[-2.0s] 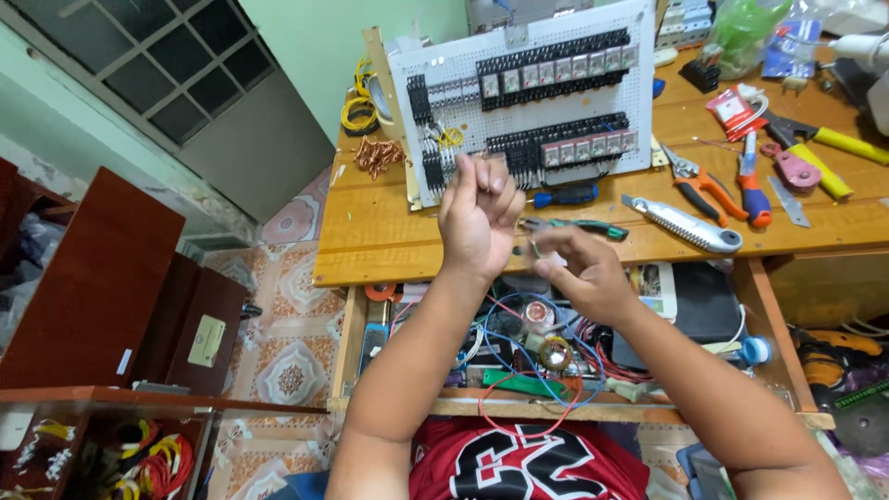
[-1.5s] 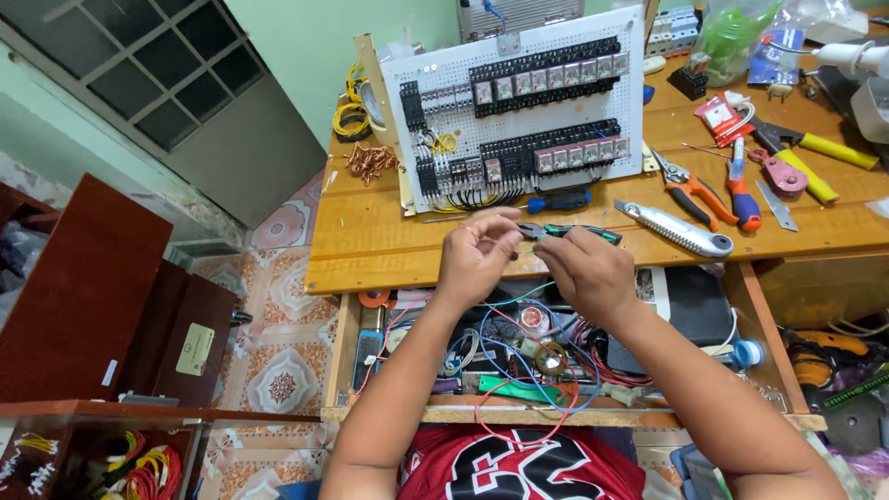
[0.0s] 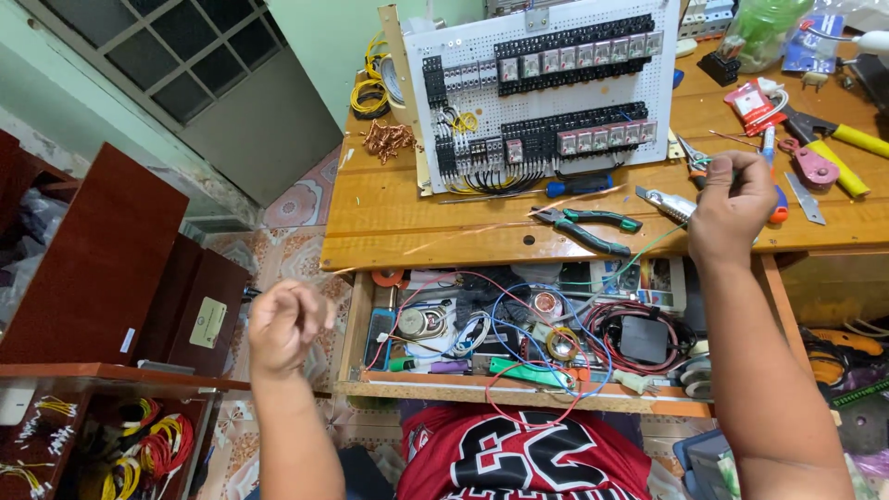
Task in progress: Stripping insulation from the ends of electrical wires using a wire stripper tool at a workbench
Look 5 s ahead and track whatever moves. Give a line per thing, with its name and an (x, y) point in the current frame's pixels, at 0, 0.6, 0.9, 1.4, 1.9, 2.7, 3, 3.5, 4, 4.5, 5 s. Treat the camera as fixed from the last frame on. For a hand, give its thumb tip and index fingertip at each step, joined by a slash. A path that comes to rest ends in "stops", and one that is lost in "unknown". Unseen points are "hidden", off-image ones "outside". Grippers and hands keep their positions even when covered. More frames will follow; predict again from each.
green and black cutting pliers: (576, 225) (576, 225) (576, 225) (576, 225) (576, 225) (565, 225) (570, 225) (619, 200) (575, 213) (579, 208) (613, 191)
thin green wire with copper core: (642, 250) (642, 215) (605, 220) (590, 229) (557, 250) (513, 211) (483, 207) (484, 209) (536, 192) (545, 196) (565, 233)
left hand: (285, 293)/(312, 315) (375, 259)/(362, 230) (567, 248)/(560, 202) (572, 241)/(586, 250) (554, 245)/(570, 248) (474, 204)/(484, 206) (421, 195)/(434, 195) (398, 197)/(411, 196) (523, 199)/(535, 193) (534, 195)/(545, 192) (540, 196)/(547, 221)
right hand: (724, 156)/(716, 167) (662, 182)/(658, 196) (620, 212)/(617, 213) (609, 220)/(605, 218) (560, 234)/(554, 258) (572, 245)/(587, 221) (576, 263)/(592, 232) (622, 214)/(623, 213) (577, 236)/(593, 227) (580, 231)/(594, 220) (607, 210)/(619, 209)

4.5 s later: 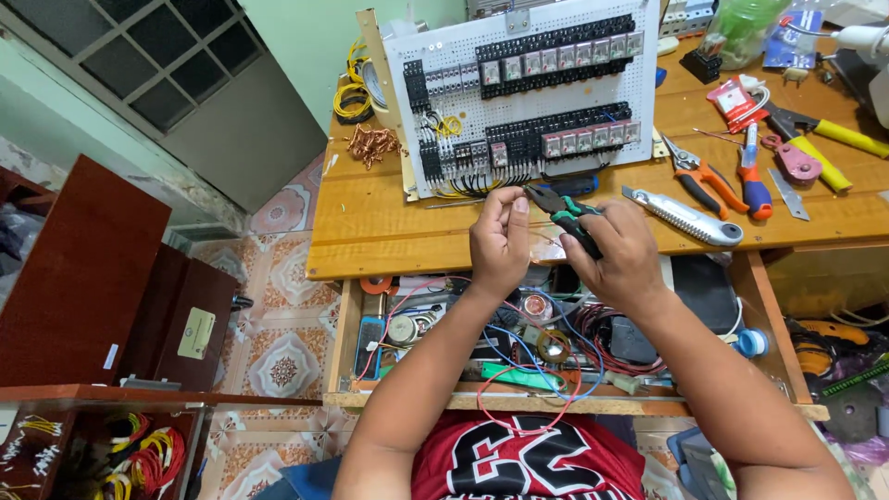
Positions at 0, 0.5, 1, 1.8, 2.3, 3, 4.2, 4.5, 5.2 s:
green and black cutting pliers: (564, 212) (597, 194) (577, 213) (572, 212) (549, 201) (519, 187) (294, 170) (340, 190) (568, 217)
thin green wire with copper core: (529, 201) (551, 238) (521, 216) (535, 255) (551, 249) (472, 283) (420, 289) (429, 273) (516, 270)
left hand: (518, 200)/(529, 197) (525, 201)/(533, 225) (548, 273)/(594, 302) (525, 211)/(502, 219) (549, 266)/(526, 298) (420, 275)/(405, 305) (383, 288)/(382, 313) (384, 288)/(387, 297) (496, 218)/(501, 210)
right hand: (565, 235)/(580, 224) (593, 213)/(605, 211) (578, 234)/(586, 230) (571, 231)/(583, 231) (602, 188)/(618, 212) (523, 209)/(535, 201) (305, 182)/(310, 169) (349, 206)/(360, 195) (573, 235)/(591, 227)

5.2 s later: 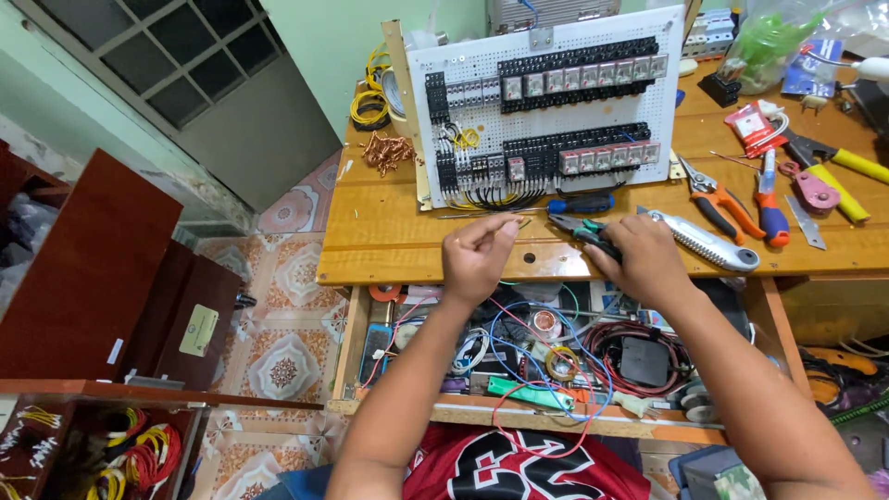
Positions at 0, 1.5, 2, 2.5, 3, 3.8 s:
thin green wire with copper core: (535, 282) (567, 267) (571, 245) (561, 262) (557, 268) (567, 289)
left hand: (517, 228)/(523, 220) (559, 264)/(565, 263) (567, 269)/(572, 271) (564, 266)/(571, 267) (557, 273)/(558, 273) (543, 263)/(544, 258)
right hand: (590, 249)/(609, 242) (582, 253)/(582, 248) (591, 254)/(594, 249) (565, 265)/(560, 269) (562, 266)/(561, 265) (589, 241)/(602, 219)

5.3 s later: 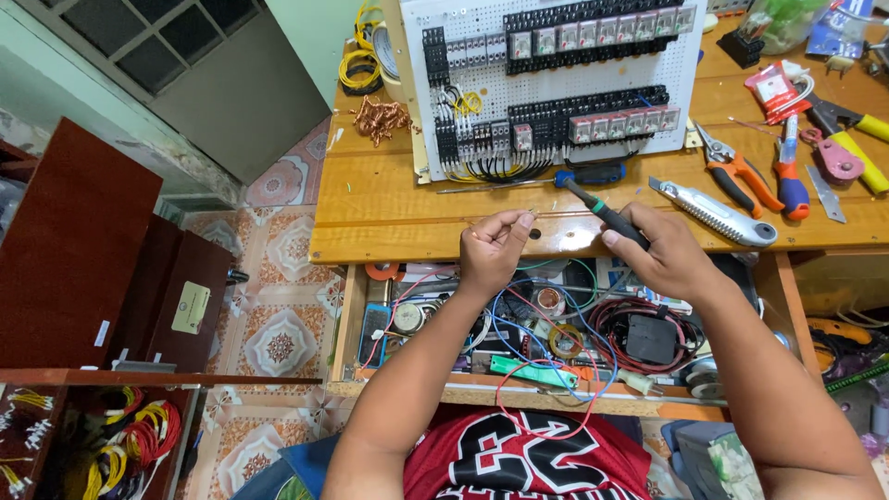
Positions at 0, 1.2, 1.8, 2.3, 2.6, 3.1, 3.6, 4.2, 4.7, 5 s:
green and black cutting pliers: (600, 208) (576, 231) (582, 225) (589, 213) (597, 209) (592, 215) (573, 218) (664, 147) (424, 132) (320, 115)
thin green wire with copper core: (569, 264) (547, 264) (565, 261) (526, 208) (538, 200) (524, 236) (515, 210) (549, 256) (466, 239) (436, 212)
left hand: (532, 217)/(537, 214) (535, 227)/(538, 221) (533, 222)/(540, 217) (555, 236)/(544, 269) (539, 224)/(543, 242) (518, 210)/(513, 247) (531, 227)/(517, 270) (544, 244)/(513, 282) (381, 178)/(391, 202) (358, 187)/(362, 205)
right hand: (606, 236)/(622, 239) (584, 257)/(599, 252) (584, 249)/(603, 246) (589, 236)/(609, 240) (596, 233)/(616, 238) (589, 235)/(608, 237) (570, 233)/(588, 243) (661, 156)/(661, 184) (432, 147)/(456, 156) (330, 134)/(349, 128)

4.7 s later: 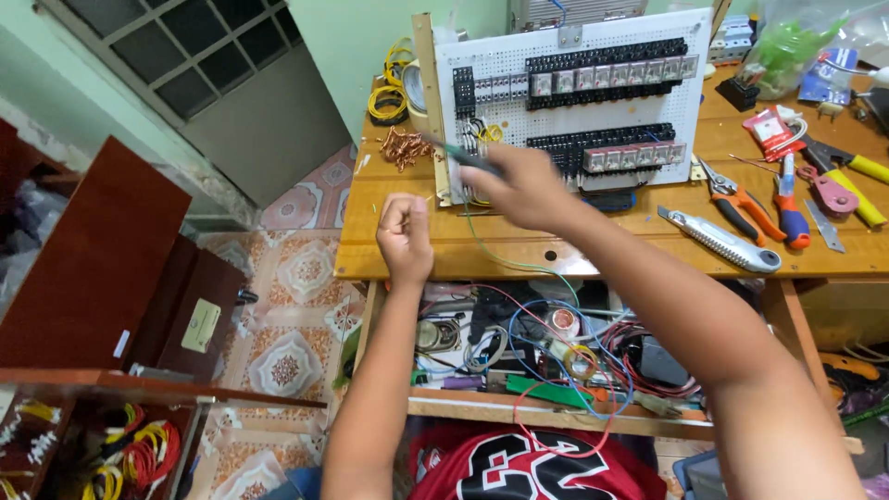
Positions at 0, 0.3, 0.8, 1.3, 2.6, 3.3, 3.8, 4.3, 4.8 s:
green and black cutting pliers: (463, 157) (359, 144) (381, 186) (425, 152) (555, 214) (612, 206) (596, 212) (612, 204) (633, 193)
thin green wire with copper core: (493, 257) (462, 233) (462, 237) (485, 250) (523, 257) (548, 239) (549, 245) (566, 253) (574, 248)
left hand: (417, 198)/(424, 221) (389, 208)/(393, 224) (388, 213)/(391, 221) (401, 203)/(417, 207) (499, 211)/(508, 233) (504, 222)/(494, 217) (520, 232)/(523, 220) (546, 269)/(550, 259) (545, 272)/(553, 265)
right hand: (466, 172)/(486, 181) (364, 160)/(381, 155) (394, 198)/(397, 170) (423, 167)/(441, 169) (525, 268)/(555, 255) (584, 247)/(608, 244) (574, 258)/(597, 254) (580, 249)/(599, 244) (598, 234)/(617, 230)

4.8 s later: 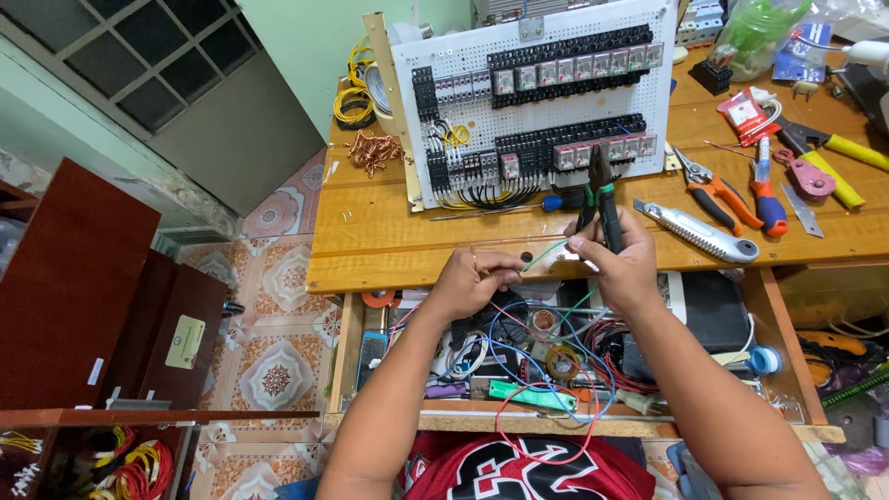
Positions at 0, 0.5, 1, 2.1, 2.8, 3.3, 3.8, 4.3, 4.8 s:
green and black cutting pliers: (601, 194) (599, 196) (569, 212) (542, 229) (544, 229) (530, 239) (527, 238) (516, 245) (523, 247)
thin green wire with copper core: (546, 253) (546, 260) (533, 267) (534, 263) (518, 231) (504, 225) (487, 224) (505, 257) (508, 263)
left hand: (518, 278)/(526, 270) (522, 280)/(530, 283) (519, 276)/(527, 284) (525, 272)/(530, 269) (475, 231)/(480, 222) (470, 229)/(473, 220) (480, 234)/(484, 225) (490, 245)/(493, 237) (494, 244)/(500, 241)
right hand: (568, 238)/(588, 233) (567, 238)/(588, 235) (547, 252)/(570, 255) (538, 257)/(549, 251) (541, 253)/(558, 250) (529, 264)/(544, 259) (527, 263)/(543, 259) stops

